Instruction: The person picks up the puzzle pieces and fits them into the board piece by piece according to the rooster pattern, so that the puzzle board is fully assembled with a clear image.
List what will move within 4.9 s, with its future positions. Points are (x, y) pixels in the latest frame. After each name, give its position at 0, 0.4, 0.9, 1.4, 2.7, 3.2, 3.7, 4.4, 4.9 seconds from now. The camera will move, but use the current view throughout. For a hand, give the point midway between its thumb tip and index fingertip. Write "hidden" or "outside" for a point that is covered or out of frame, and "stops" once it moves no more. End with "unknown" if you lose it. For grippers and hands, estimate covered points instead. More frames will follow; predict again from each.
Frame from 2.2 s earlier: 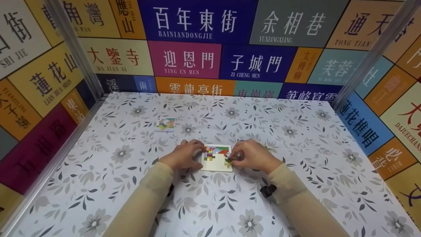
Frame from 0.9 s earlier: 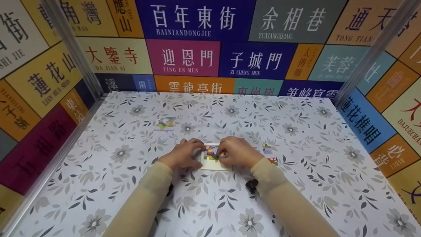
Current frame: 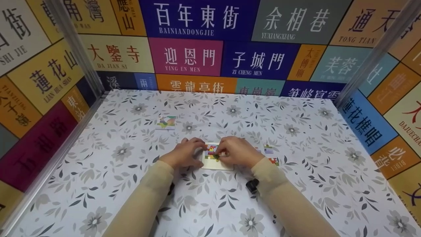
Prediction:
red-orange puzzle piece: (274, 161) (274, 161) hidden hidden (272, 161) (273, 161) (271, 161) (255, 159) (241, 158)
right hand: (222, 153) (223, 154) (230, 154) (249, 155) (274, 159) (278, 160) (277, 161) (261, 159) (248, 158)

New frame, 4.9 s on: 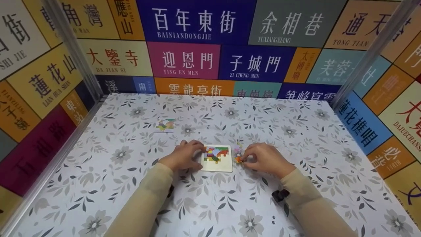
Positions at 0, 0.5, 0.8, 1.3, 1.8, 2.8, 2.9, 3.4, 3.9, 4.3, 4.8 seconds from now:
red-orange puzzle piece: (239, 159) (228, 157) (224, 157) stops
right hand: (247, 160) (236, 157) (232, 157) (229, 157) (229, 157) (225, 156) (225, 156) (225, 156) (225, 157) (232, 155) (240, 151)

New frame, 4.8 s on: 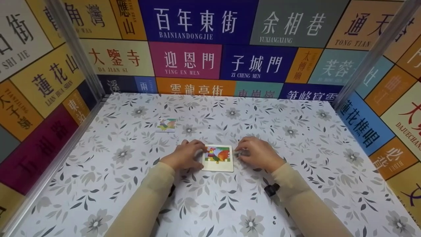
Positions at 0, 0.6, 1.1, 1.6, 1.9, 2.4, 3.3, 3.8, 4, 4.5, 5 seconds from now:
pink-lilac corner puzzle piece: hidden (238, 151) (239, 151) (239, 151) (239, 152) (230, 157) (210, 163) stops
right hand: (242, 152) (244, 148) (244, 148) (245, 149) (246, 149) (237, 154) (218, 163) stops

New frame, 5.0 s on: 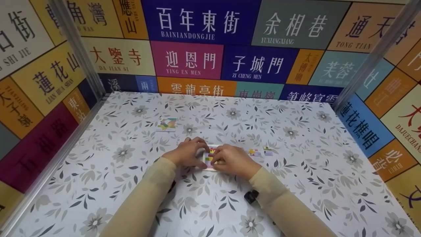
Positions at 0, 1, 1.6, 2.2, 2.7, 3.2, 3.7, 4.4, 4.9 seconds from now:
right hand: (216, 163) (217, 163) (228, 160) (250, 156) (261, 150) (262, 150) (261, 151) (260, 152) (256, 154)

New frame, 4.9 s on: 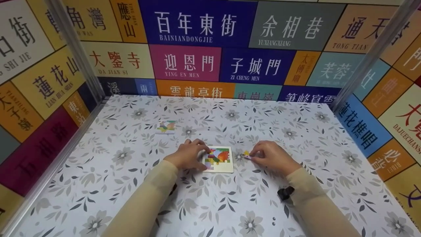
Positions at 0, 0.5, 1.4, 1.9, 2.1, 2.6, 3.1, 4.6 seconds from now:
yellow and lilac puzzle piece: (247, 155) (238, 158) (219, 165) stops
right hand: (254, 155) (245, 158) (226, 166) (224, 166) (224, 165) (229, 163) (247, 157) (274, 152)

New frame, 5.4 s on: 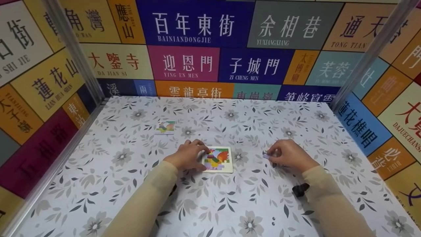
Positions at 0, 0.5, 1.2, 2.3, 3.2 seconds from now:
purple and green corner puzzle piece: (266, 155) (261, 156) (250, 160) (226, 165) (224, 166)
right hand: (271, 153) (265, 154) (255, 158) (233, 166) (230, 166)

